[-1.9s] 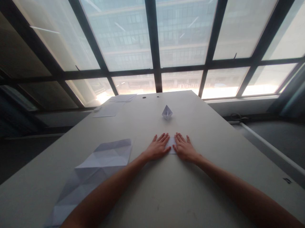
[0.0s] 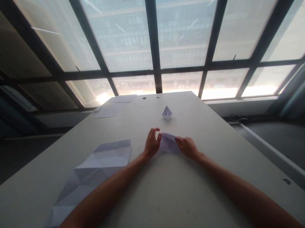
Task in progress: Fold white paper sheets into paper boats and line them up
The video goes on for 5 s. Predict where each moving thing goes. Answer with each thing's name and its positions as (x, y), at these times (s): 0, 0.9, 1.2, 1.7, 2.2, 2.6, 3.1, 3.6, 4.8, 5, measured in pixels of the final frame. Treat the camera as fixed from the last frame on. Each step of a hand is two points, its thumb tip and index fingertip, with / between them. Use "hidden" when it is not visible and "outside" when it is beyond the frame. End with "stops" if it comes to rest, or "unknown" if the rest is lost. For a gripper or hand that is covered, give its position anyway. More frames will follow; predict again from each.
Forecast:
white folded paper sheet: (169, 142) (172, 140) (173, 141) (172, 143) (173, 144) (169, 146) (171, 146) stops
left hand: (160, 133)/(161, 130) (165, 142)/(168, 138) (165, 145)/(173, 140) (168, 145)/(172, 144) (169, 146)/(170, 141) (164, 142)/(166, 134) (169, 144)/(169, 137) (170, 147)/(172, 138) (170, 146)/(174, 140) (170, 146)/(172, 138)
right hand: (176, 139)/(176, 143) (182, 137)/(183, 131) (183, 139)/(179, 133) (178, 141)/(177, 135) (181, 138)/(181, 126) (174, 146)/(168, 143) (174, 141)/(175, 143) (179, 139)/(180, 133) (176, 142)/(174, 136) (175, 144)/(170, 138)

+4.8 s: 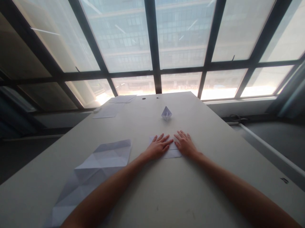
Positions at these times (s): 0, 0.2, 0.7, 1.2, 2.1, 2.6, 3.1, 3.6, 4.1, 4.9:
white folded paper sheet: (172, 148) (171, 148) (171, 148) (171, 146) (167, 148) (166, 145) (166, 144) (173, 147) (174, 147) (167, 149)
left hand: (169, 146)/(173, 140) (169, 146)/(172, 138) (169, 146)/(170, 137) (168, 145)/(166, 135) (165, 143)/(167, 136) (160, 139)/(157, 131) (160, 140)/(161, 127) (170, 149)/(175, 140) (171, 149)/(176, 143) (168, 145)/(171, 138)
right hand: (176, 142)/(174, 136) (174, 145)/(169, 138) (175, 143)/(174, 144) (179, 141)/(178, 135) (171, 147)/(165, 142) (173, 144)/(170, 144) (175, 143)/(172, 144) (175, 143)/(171, 142) (175, 143)/(173, 143) (170, 146)/(169, 136)

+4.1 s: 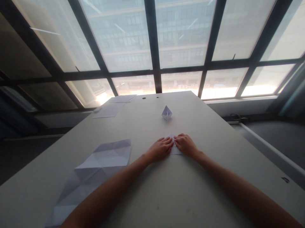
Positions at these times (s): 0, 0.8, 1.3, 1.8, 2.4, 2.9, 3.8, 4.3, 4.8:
white folded paper sheet: (174, 146) (168, 149) (167, 148) (167, 147) (168, 148) (168, 148) (167, 150) (166, 150) (167, 142)
left hand: (171, 148)/(176, 143) (168, 145)/(171, 137) (169, 143)/(161, 133) (166, 141)/(163, 134) (170, 148)/(170, 137) (168, 145)/(169, 136) (168, 145)/(170, 137) (170, 148)/(173, 138) (170, 146)/(174, 144)
right hand: (175, 142)/(173, 142) (170, 145)/(170, 136) (172, 144)/(173, 136) (173, 145)/(173, 136) (173, 145)/(171, 136) (169, 158)/(169, 137) (171, 150)/(166, 140) (170, 148)/(169, 145) (173, 144)/(173, 145)

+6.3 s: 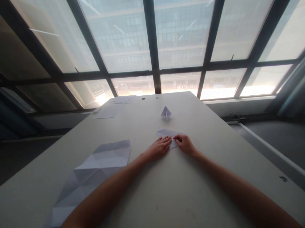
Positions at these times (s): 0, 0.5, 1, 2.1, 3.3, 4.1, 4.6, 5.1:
white folded paper sheet: (170, 137) (170, 137) (170, 137) (170, 137) (170, 140) (171, 143) (169, 140) (168, 135)
left hand: (169, 147)/(174, 139) (171, 149)/(176, 143) (171, 150)/(177, 145) (171, 147)/(172, 138) (162, 139)/(164, 136) (166, 144)/(166, 136) (163, 136)/(165, 137) (164, 141)/(164, 136)
right hand: (176, 140)/(172, 139) (181, 137)/(177, 132) (181, 138)/(175, 133) (172, 144)/(170, 137) (178, 139)/(178, 135) (177, 142)/(176, 135) (179, 136)/(176, 137) (181, 141)/(174, 137)

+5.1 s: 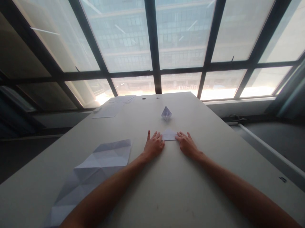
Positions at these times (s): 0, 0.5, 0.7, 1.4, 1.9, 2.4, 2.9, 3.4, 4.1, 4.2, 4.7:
white folded paper sheet: (169, 136) (169, 136) (169, 135) (168, 135) (170, 136) (172, 138) (172, 139) (173, 140) (173, 140) (173, 140) (171, 134)
left hand: (164, 141)/(164, 136) (172, 147)/(171, 136) (170, 144)/(166, 135) (163, 139)/(155, 134) (166, 141)/(168, 134) (172, 149)/(175, 142) (170, 144)/(174, 142) (170, 145)/(174, 144) (167, 145)/(173, 138) (167, 145)/(173, 138) (164, 139)/(164, 128)
right hand: (181, 142)/(174, 137) (172, 145)/(170, 137) (173, 144)/(173, 136) (175, 142)/(179, 134) (175, 142)/(179, 134) (177, 138)/(177, 137) (177, 138)/(179, 137) (179, 137)/(180, 139) (177, 140)/(177, 136) (176, 141)/(177, 136) (178, 138)/(175, 133)

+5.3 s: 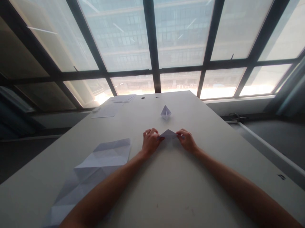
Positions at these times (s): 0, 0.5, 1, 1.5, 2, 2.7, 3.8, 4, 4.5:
left hand: (164, 137)/(161, 139) (164, 136)/(161, 139) (163, 136)/(161, 138) (163, 136)/(162, 139) (165, 138)/(163, 141) (161, 134)/(160, 136) (162, 136)/(161, 139) (163, 136)/(161, 139) (158, 131)/(159, 129)
right hand: (178, 136)/(175, 136) (181, 129)/(178, 133) (179, 140)/(178, 138) (178, 140)/(177, 141) (178, 140)/(178, 141) (181, 139)/(177, 136) (178, 138)/(177, 140) (177, 138)/(177, 141) (179, 136)/(178, 139)

